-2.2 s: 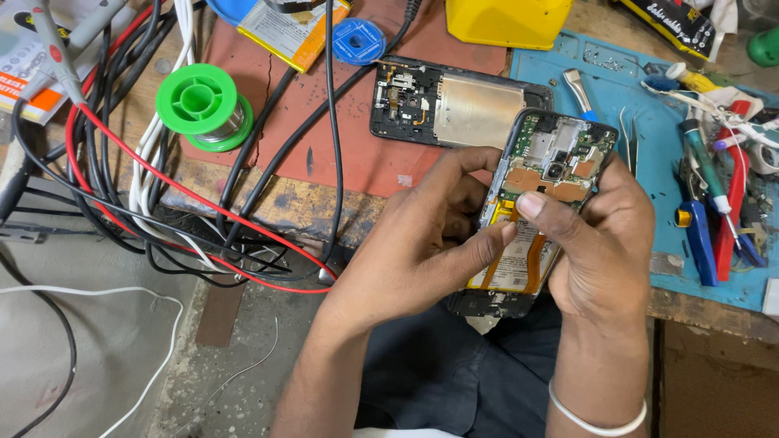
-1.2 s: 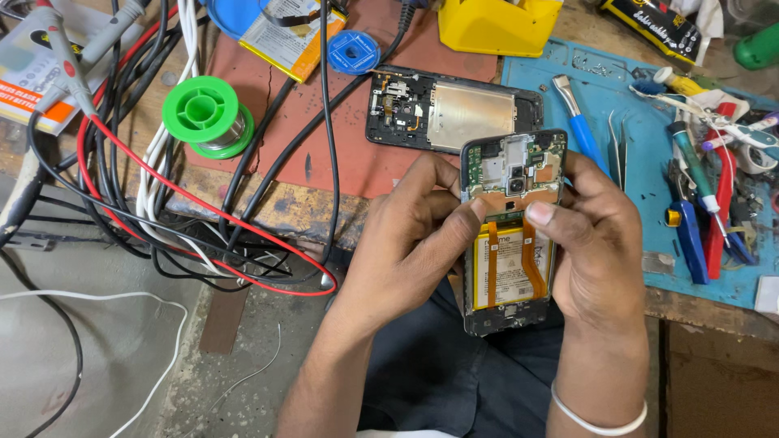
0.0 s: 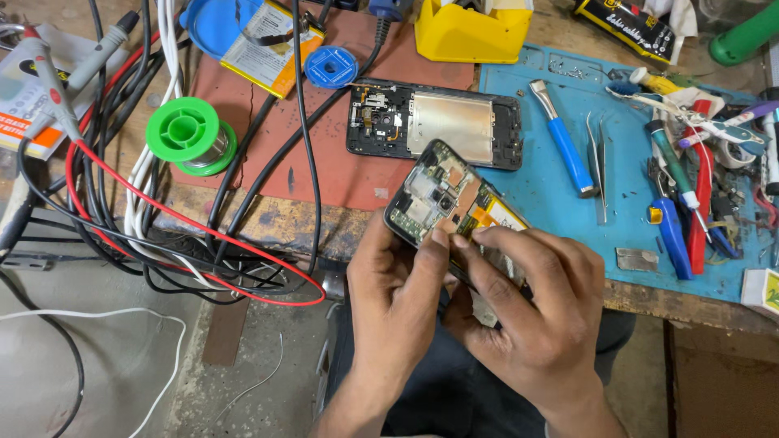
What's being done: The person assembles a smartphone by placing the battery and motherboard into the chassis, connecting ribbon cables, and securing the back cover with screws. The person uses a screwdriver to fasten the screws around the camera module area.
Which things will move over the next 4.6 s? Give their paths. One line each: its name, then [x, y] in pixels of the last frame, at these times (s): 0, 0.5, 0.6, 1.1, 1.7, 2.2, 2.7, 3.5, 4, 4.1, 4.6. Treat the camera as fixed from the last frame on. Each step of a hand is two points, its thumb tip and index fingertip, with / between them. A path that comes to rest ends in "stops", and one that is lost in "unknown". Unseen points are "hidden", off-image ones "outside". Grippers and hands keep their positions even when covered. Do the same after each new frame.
open phone body with motherboard and battery: [469, 219] [477, 225] [478, 222] [475, 217] [476, 215] [485, 218] stops
small black plastic piece: hidden hidden hidden hidden hidden hidden hidden hidden [426, 72] [427, 75] [454, 77]
left hand: [437, 232]/[440, 220] [440, 260]/[414, 278] [434, 264]/[399, 272] [451, 299]/[441, 245] [463, 263]/[463, 240] [454, 264]/[459, 240] stops
right hand: [464, 285]/[464, 240] [478, 279]/[462, 239] [481, 268]/[460, 233] [476, 274]/[460, 232] [475, 250]/[465, 226] [429, 108]/[423, 83] [389, 122]/[375, 103] [414, 91]/[419, 78] [436, 67]/[439, 61] [435, 66]/[437, 60] [470, 71]/[463, 66]

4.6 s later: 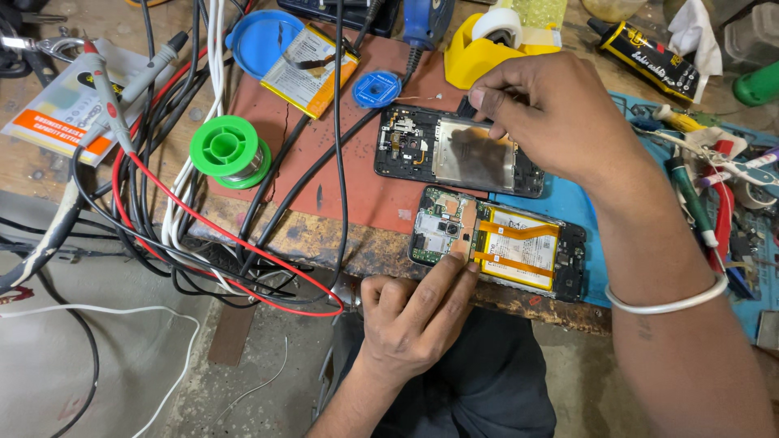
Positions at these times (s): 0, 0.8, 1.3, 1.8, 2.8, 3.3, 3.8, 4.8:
small black plastic piece: [467, 107] [586, 166] [586, 263] [605, 258] [591, 257] [489, 228] [495, 183] hidden
left hand: [462, 284]/[471, 264] [460, 289]/[464, 267] [459, 292]/[465, 269] [458, 294]/[464, 269] [458, 294]/[461, 266] [455, 287]/[461, 269] stops
right hand: [483, 102]/[477, 97] [622, 172]/[611, 161] [609, 276]/[609, 251] [616, 274]/[610, 240] [598, 280]/[604, 246] [502, 243]/[496, 217] [507, 193]/[507, 169] [452, 162]/[453, 152]

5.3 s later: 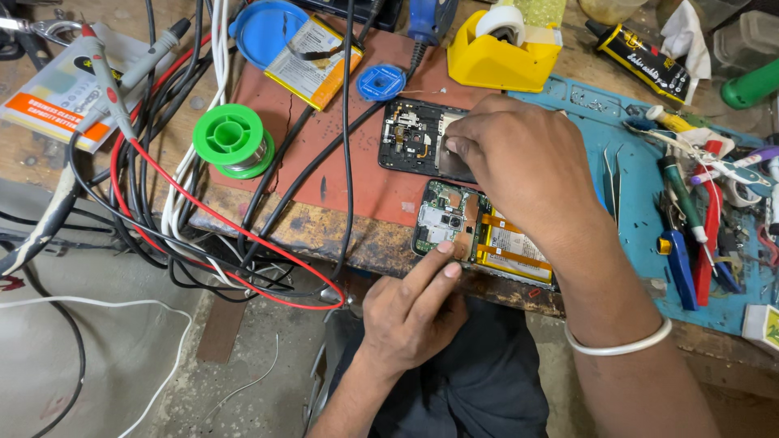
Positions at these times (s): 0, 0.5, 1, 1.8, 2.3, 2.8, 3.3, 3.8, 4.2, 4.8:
open phone body with motherboard and battery: [493, 235] [493, 235] [487, 231] [483, 221] [499, 231] [499, 232] [498, 234] stops
black phone midframe with metal plate: [443, 142] [443, 142] [443, 142] [443, 142] [443, 142] [443, 142] [461, 142] [495, 126] [504, 133] [495, 171]
left hand: [449, 283]/[452, 263] [433, 281]/[439, 253] [436, 276]/[446, 255] [432, 268]/[445, 242] [434, 272]/[448, 245] [432, 267]/[449, 248] [439, 272]/[449, 247] [436, 275]/[449, 246] [438, 277]/[449, 246] [441, 280]/[449, 248]
right hand: [457, 143]/[459, 140] [450, 141]/[467, 142] [491, 239]/[499, 220] [484, 250]/[489, 232] [556, 198]/[566, 189] [559, 198]/[566, 181] [505, 184]/[519, 100] [537, 147]/[556, 99] [544, 153]/[556, 124] [542, 201]/[539, 171]

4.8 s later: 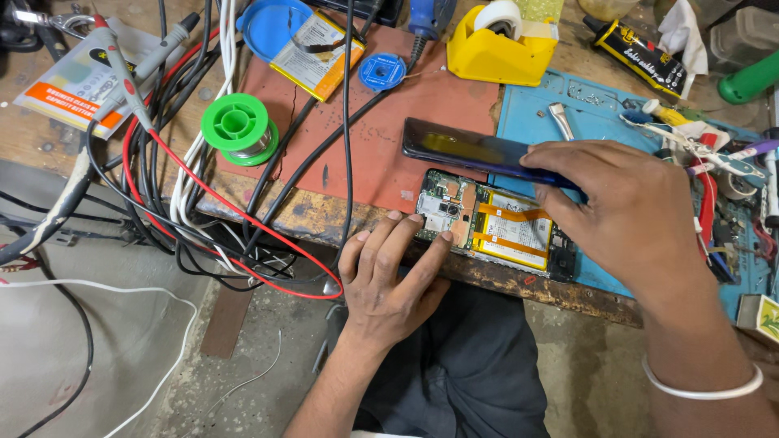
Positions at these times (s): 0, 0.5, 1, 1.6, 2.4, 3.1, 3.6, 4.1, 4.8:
open phone body with motherboard and battery: [497, 225] [496, 227] [489, 234] [495, 227] [437, 189] stops
black phone midframe with metal plate: [493, 161] [480, 173] [480, 201] [507, 166] [569, 170] [545, 244] [545, 239] [541, 228] [530, 239]
dark phone back cover: [493, 153] [480, 163] [480, 187] hidden hidden hidden hidden hidden hidden
left hand: [440, 267]/[448, 232] [436, 268]/[446, 233] [439, 268]/[447, 234] [433, 273]/[445, 231] [428, 243]/[411, 188] [498, 227]/[455, 121] [481, 223]/[458, 116] [468, 213]/[453, 126] [476, 232]/[461, 152]
right hand: [538, 186]/[535, 157] [509, 211]/[503, 147] [500, 242]/[503, 163] [551, 202]/[533, 167] [652, 210]/[553, 185] [602, 268]/[534, 228] [584, 282]/[545, 233] [564, 279]/[548, 229] [506, 248]/[500, 218]

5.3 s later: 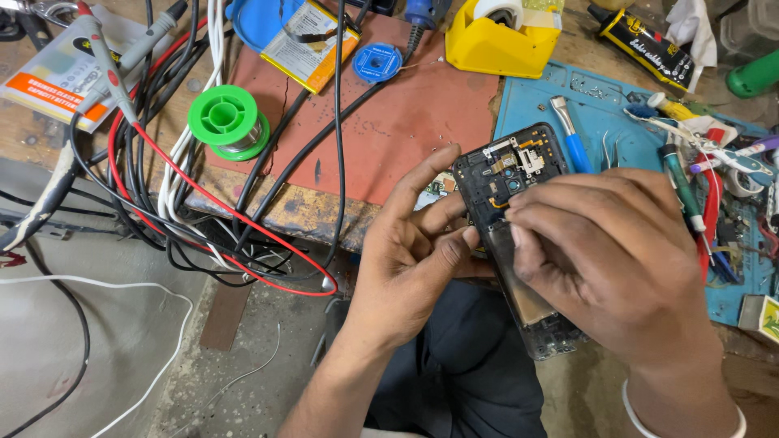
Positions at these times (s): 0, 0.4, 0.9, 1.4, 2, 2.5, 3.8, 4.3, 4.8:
black phone midframe with metal plate: [523, 238] [528, 243] [526, 244] [519, 249] [517, 244] [515, 228] [489, 187] [484, 185] [501, 182]
dark phone back cover: hidden hidden hidden hidden hidden hidden hidden [479, 190] [498, 184]
left hand: [469, 236]/[452, 152] [465, 239]/[447, 153] [456, 240]/[438, 155] [451, 245]/[426, 160] [449, 242]/[420, 159] [496, 259]/[426, 128] [504, 242]/[406, 120] [494, 222]/[390, 111] [547, 288]/[444, 141]
right hand: [512, 227]/[524, 213] [555, 244]/[593, 217] [593, 248]/[657, 238] [727, 190]/[756, 168] [573, 262]/[579, 229] [569, 222]/[566, 204] [547, 269]/[558, 238] [572, 291]/[591, 248] [577, 298]/[609, 257]

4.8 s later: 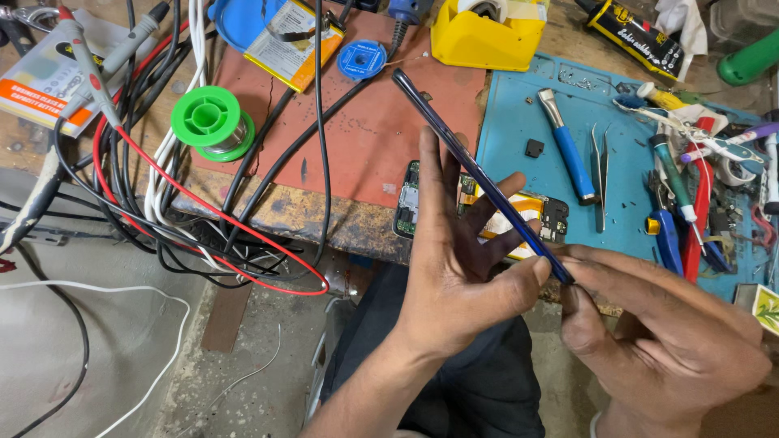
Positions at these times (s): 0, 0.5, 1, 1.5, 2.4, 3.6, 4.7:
black phone midframe with metal plate: [483, 176] [488, 177] [490, 179] [526, 156] [561, 139] [506, 161] [488, 224]
dark phone back cover: [481, 179] [484, 180] [486, 183] [466, 184] [441, 165] [699, 161] [659, 178]
left hand: [530, 282]/[427, 137] [542, 279]/[437, 129] [544, 298]/[441, 141] [497, 297]/[459, 149] [466, 249]/[491, 208] [486, 237]/[496, 188] [401, 318]/[395, 293]
right hand: [562, 291]/[595, 249] [553, 296]/[583, 262] [556, 295]/[588, 261] [609, 277]/[634, 255] [665, 234]/[640, 222] [749, 222]/[750, 237] [531, 290]/[534, 195]

